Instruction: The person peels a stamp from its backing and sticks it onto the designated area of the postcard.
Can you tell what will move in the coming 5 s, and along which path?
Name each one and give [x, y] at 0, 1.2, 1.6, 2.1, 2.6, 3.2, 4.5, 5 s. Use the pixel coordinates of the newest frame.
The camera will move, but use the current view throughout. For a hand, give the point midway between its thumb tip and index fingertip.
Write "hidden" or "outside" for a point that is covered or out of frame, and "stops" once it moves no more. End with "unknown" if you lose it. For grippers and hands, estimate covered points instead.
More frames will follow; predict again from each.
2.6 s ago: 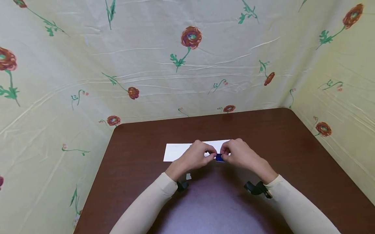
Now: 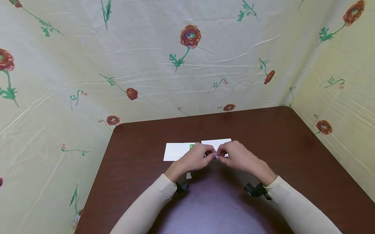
blue postage stamp: [216, 156] [214, 153] [213, 150] [214, 151] [215, 151] [215, 152] [216, 152] [218, 148]
white stamp backing paper: [217, 156] [224, 153] [224, 166] [224, 173] stops
left hand: [209, 156] [205, 155] [203, 153] [204, 153] [205, 154] [206, 154] [206, 150] [208, 146]

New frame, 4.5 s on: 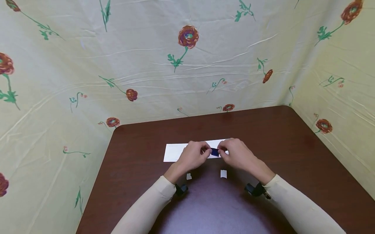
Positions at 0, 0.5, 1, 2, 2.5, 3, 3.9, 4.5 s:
blue postage stamp: [215, 152] [217, 148] [222, 140] [228, 139] [228, 142] stops
left hand: [205, 151] [207, 147] [212, 140] [219, 140] stops
right hand: [213, 151] [215, 146] [219, 138] [224, 137] [225, 140] stops

